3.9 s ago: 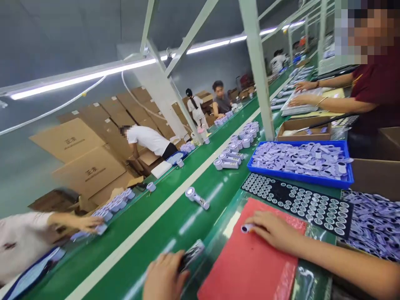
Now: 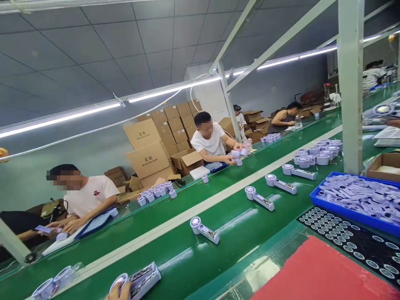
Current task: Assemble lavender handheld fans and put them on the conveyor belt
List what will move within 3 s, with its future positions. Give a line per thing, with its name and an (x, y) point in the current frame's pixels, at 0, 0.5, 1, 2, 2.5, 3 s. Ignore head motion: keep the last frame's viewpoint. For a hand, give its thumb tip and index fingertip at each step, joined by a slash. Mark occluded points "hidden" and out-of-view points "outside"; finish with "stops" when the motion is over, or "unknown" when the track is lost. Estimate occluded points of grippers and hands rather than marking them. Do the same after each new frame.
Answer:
lavender fan handle cover: hidden hidden (344, 238) (325, 262) outside outside

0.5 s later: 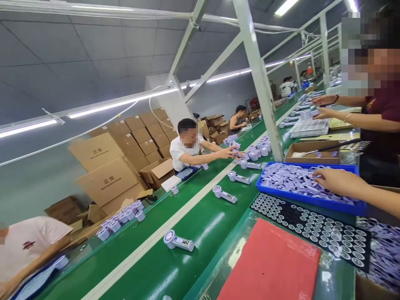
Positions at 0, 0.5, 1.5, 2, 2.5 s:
lavender handheld fan: hidden (261, 284) (270, 294) (266, 299) outside
lavender fan handle cover: hidden (278, 217) (269, 243) (268, 294) outside
right hand: (314, 178)/(312, 176) (276, 207)/(272, 211) (274, 240)/(264, 243) unknown

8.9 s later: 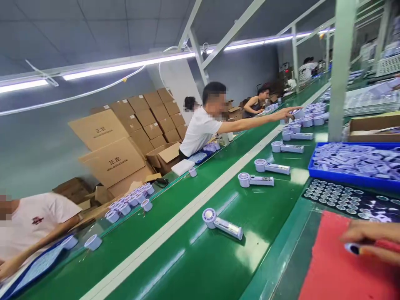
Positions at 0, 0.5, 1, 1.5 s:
lavender fan handle cover: hidden (356, 255) (369, 249) (366, 259)

